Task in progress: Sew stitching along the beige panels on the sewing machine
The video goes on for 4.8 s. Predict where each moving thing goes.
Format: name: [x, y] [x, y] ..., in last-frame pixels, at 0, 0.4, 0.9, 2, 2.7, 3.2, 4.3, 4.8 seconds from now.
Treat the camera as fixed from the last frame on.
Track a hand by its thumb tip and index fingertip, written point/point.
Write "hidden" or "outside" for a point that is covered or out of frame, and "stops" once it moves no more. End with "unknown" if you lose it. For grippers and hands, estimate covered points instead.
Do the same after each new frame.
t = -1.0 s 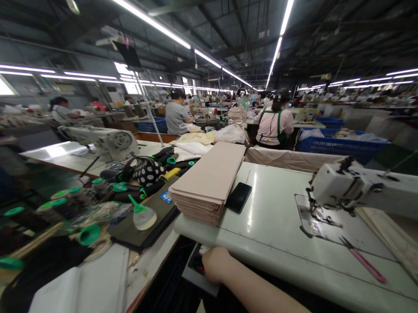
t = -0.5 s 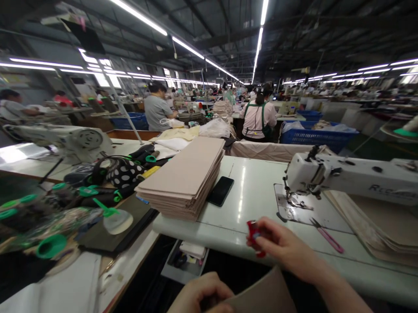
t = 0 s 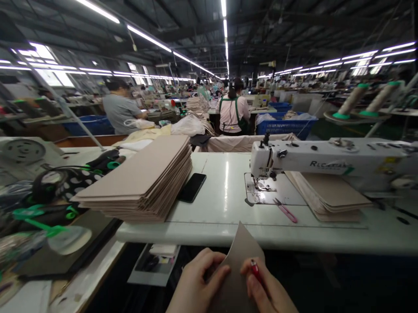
red lighter: [256, 272] [264, 294] [262, 291] [267, 274] [269, 277] [268, 285] [266, 293] [267, 295]
beige panel: [239, 272] [257, 282] [258, 283] [252, 306] [251, 310] [254, 311] outside outside
left hand: [227, 265]/[230, 266] [245, 280]/[248, 280] [252, 285]/[253, 283] [252, 290]/[252, 285] [253, 293]/[254, 287] [253, 288]/[251, 289] [252, 283]/[253, 261] [252, 286]/[250, 278]
right hand: [248, 275]/[244, 279] [264, 269]/[258, 311] [262, 267]/[260, 308] [251, 268]/[257, 284] [251, 280]/[264, 293] [266, 272]/[268, 311] [265, 268]/outside [263, 267]/outside

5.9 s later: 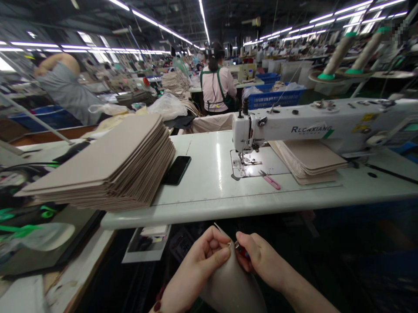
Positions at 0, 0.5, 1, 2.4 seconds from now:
red lighter: [242, 250] [242, 251] [241, 251] [254, 241]
beige panel: [230, 280] [230, 281] [230, 281] [242, 280]
left hand: [231, 250]/[228, 247] [230, 252]/[227, 248] [230, 253]/[227, 249] [227, 256]/[225, 255]
right hand: [238, 230]/[248, 269] [239, 233]/[248, 270] [239, 235]/[248, 272] [238, 251]/[229, 242]

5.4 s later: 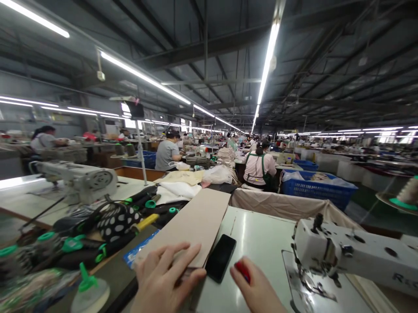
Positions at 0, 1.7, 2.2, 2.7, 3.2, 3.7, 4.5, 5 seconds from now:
beige panel: [395, 304] [395, 304] [395, 304] outside outside outside outside outside

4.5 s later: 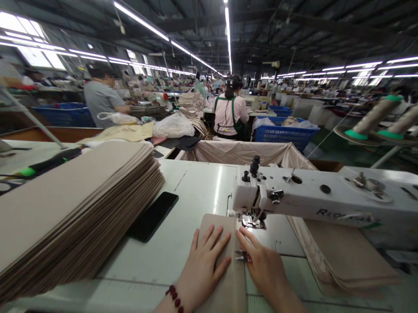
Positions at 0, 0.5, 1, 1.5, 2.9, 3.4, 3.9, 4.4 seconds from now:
beige panel: [222, 263] [223, 264] [224, 266] [222, 259] [222, 249] [222, 240] [222, 226] [222, 210]
left hand: [226, 257]/[231, 233] [225, 262]/[232, 235] [225, 262]/[231, 234] [224, 261]/[231, 234] [223, 259]/[231, 236] [224, 259]/[231, 234] [224, 259]/[231, 236] [227, 268]/[236, 241]

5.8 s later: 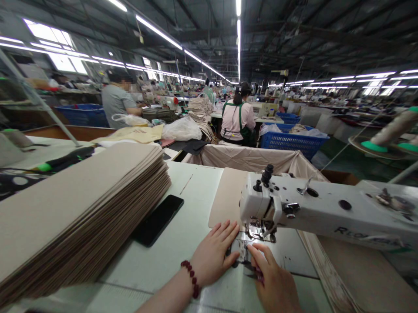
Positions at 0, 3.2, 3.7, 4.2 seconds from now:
pink thread snips: [257, 275] outside outside outside
beige panel: [229, 200] outside [195, 266] outside
left hand: [239, 254]/[243, 227] [149, 265]/[157, 269] [142, 270]/[154, 256] outside
right hand: [266, 277]/[249, 248] outside outside outside

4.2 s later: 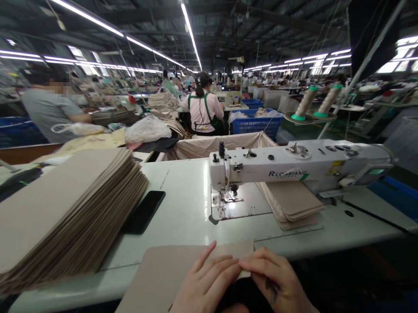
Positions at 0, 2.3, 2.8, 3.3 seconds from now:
pink thread snips: [272, 288] hidden [307, 231] hidden
beige panel: [176, 274] [51, 206] stops
beige panel: [294, 198] [294, 198] [291, 198] [213, 241]
left hand: [245, 303]/[246, 269] [2, 290]/[9, 248] unknown

